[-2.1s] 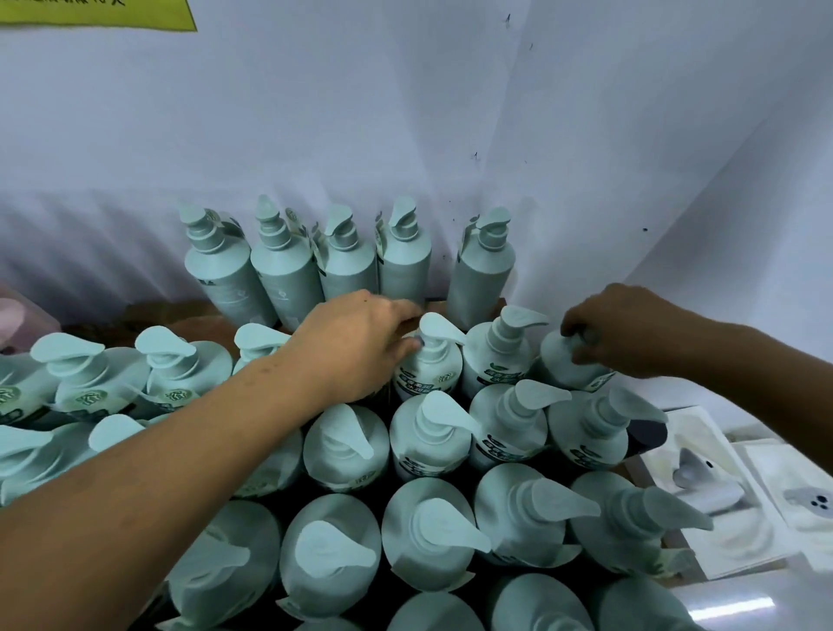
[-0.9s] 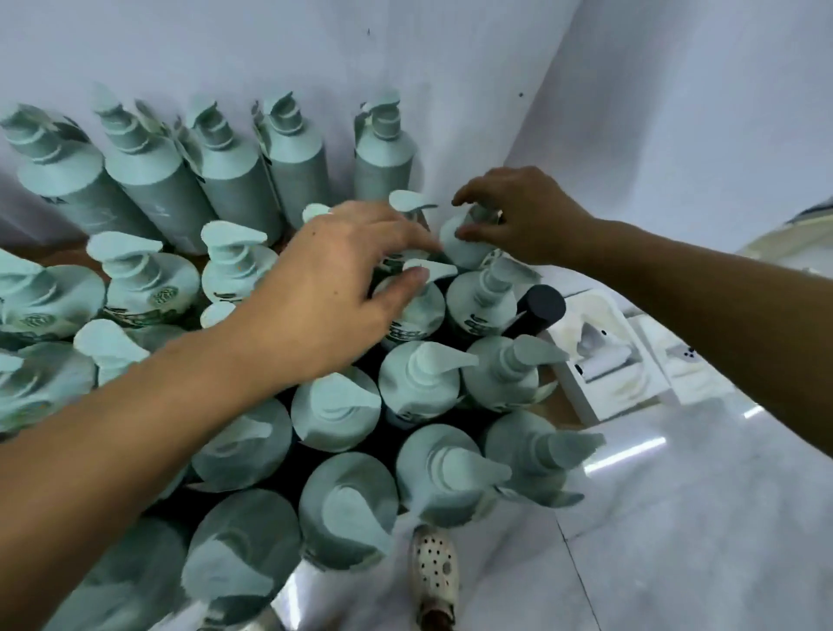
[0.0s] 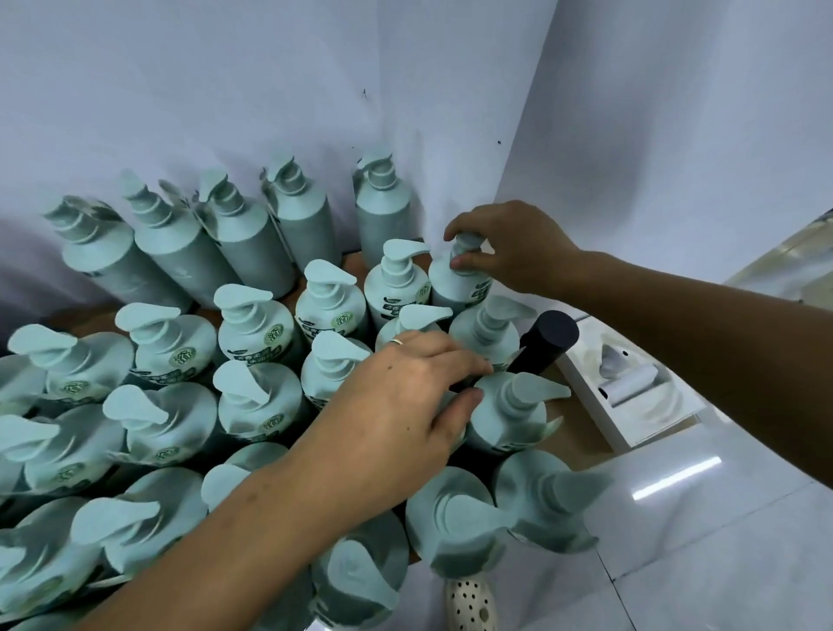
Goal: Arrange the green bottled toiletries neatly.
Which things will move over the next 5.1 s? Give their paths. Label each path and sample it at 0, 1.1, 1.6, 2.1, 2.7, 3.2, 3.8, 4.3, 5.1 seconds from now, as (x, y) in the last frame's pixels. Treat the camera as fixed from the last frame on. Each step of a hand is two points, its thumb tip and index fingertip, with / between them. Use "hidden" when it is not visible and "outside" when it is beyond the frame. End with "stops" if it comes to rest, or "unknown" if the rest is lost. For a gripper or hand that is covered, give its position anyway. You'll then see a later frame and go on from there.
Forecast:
green pump bottle: (544, 497) hidden hidden hidden outside outside outside outside outside
green pump bottle: (510, 410) (509, 412) hidden hidden outside outside outside outside outside
green pump bottle: (117, 260) (117, 260) (117, 260) (117, 260) (117, 260) (117, 260) (117, 260) (117, 260) (68, 262)
left hand: (484, 388)/(496, 362) (586, 549)/(581, 491) unknown
right hand: (450, 260)/(448, 238) (510, 411)/(501, 385) unknown

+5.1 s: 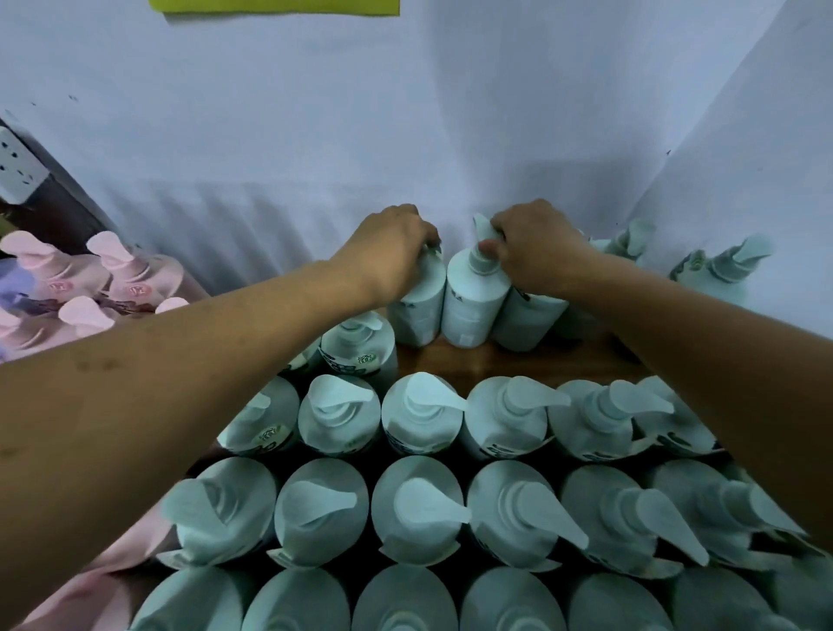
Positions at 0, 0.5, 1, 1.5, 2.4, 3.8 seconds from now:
green pump bottle: (416, 299) (414, 298) (409, 304) (407, 306) (444, 345) (572, 383)
green pump bottle: (474, 297) (466, 298) (460, 299) (460, 305) (505, 348) (538, 357)
green pump bottle: (528, 317) (528, 317) (528, 317) (528, 317) (528, 317) (543, 305)
green pump bottle: (614, 254) (614, 254) (614, 254) (614, 254) (614, 254) (599, 298)
left hand: (419, 249)/(439, 238) (388, 256)/(411, 244) (411, 249)/(428, 216) (406, 252)/(400, 234) (448, 316)/(455, 303) (599, 244)/(590, 225)
right hand: (480, 239)/(506, 247) (452, 242)/(480, 246) (474, 243)/(450, 241) (451, 260)/(456, 243) (502, 325)/(489, 311) (617, 233)/(629, 220)

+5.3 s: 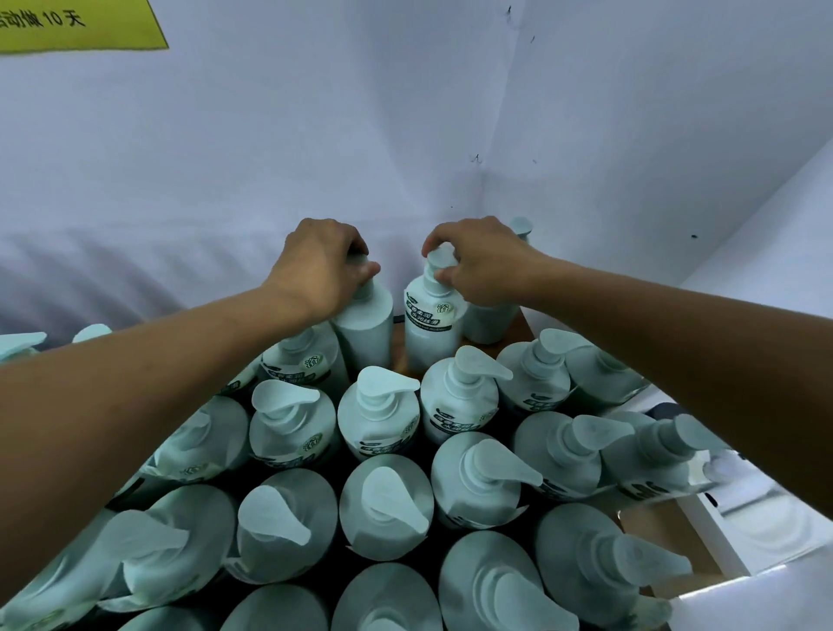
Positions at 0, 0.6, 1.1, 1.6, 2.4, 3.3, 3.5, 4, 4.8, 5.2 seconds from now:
green pump bottle: (364, 323) (376, 325) (377, 330) (377, 348) (384, 344) (384, 342) (385, 341) (381, 343) (377, 338) (377, 338)
green pump bottle: (433, 316) (450, 321) (444, 326) (443, 331) (443, 324) stops
green pump bottle: (495, 312) (495, 312) (495, 312) (495, 312) (488, 282) (509, 313) stops
green pump bottle: (604, 375) (604, 375) (604, 375) (604, 375) (604, 375) (604, 375) (604, 375) (604, 375) (649, 386) (649, 388)
left hand: (372, 258)/(365, 256) (375, 281)/(403, 275) (397, 293)/(390, 277) (395, 319)/(394, 304) (390, 316)/(392, 299) (390, 314)/(389, 301) (390, 316)/(390, 301) (386, 316)/(388, 301) (668, 365)/(663, 315) (662, 356)/(626, 340)
right hand: (435, 265)/(424, 249) (439, 280)/(445, 266) (436, 290)/(437, 278) (432, 305)/(434, 292) (502, 251)/(498, 244) (505, 279)/(498, 276) (508, 290)/(502, 283) (558, 243)/(555, 222) (649, 445)/(658, 415) (656, 441)/(667, 422)

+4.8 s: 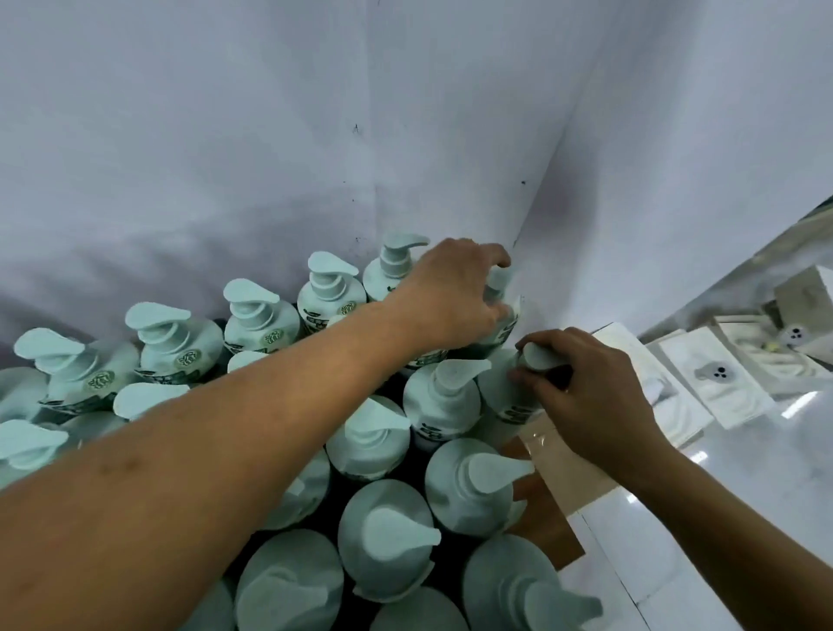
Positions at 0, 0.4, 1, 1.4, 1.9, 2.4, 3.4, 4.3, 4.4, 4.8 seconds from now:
green pump bottle: (489, 319) (502, 322) (645, 143) hidden hidden hidden outside outside outside outside
green pump bottle: (513, 386) (518, 388) (747, 258) hidden hidden hidden outside outside outside outside
left hand: (515, 299)/(510, 255) (521, 292)/(490, 283) (610, 50)/(528, 79) unknown
right hand: (512, 371)/(519, 344) (512, 366)/(521, 348) (715, 152)/(729, 107) unknown

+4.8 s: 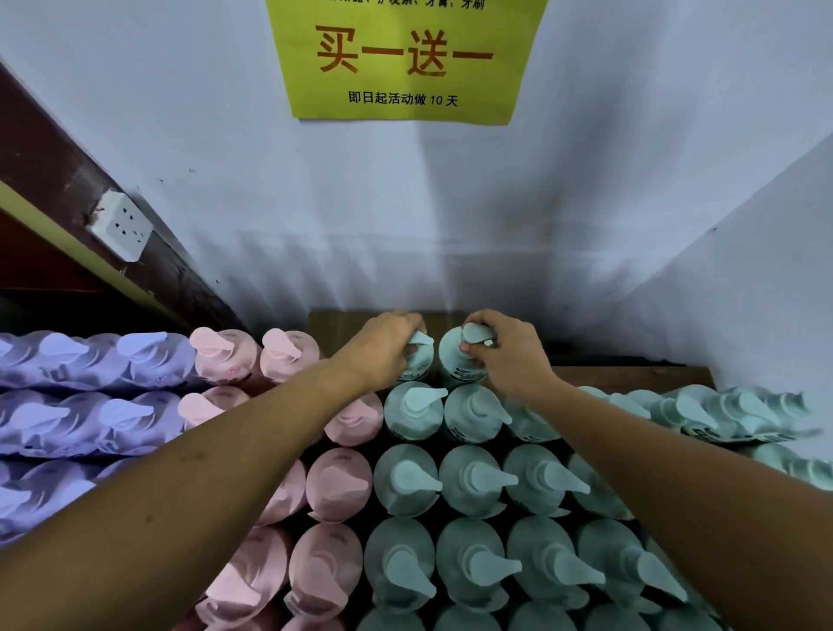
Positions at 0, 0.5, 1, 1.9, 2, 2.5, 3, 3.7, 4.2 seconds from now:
left hand: (414, 344)/(416, 338) (424, 353)/(433, 346) (432, 352)/(431, 327) (423, 349)/(419, 329) (423, 348)/(418, 328) (431, 362)/(420, 312) (423, 366)/(413, 318) (415, 365)/(405, 340) (465, 452)/(465, 398)
right hand: (462, 346)/(465, 329) (467, 351)/(471, 335) (481, 347)/(483, 318) (473, 347)/(471, 328) (471, 345)/(467, 326) (473, 346)/(477, 333) (466, 345)/(464, 329) (462, 344)/(459, 335) (678, 514)/(670, 484)

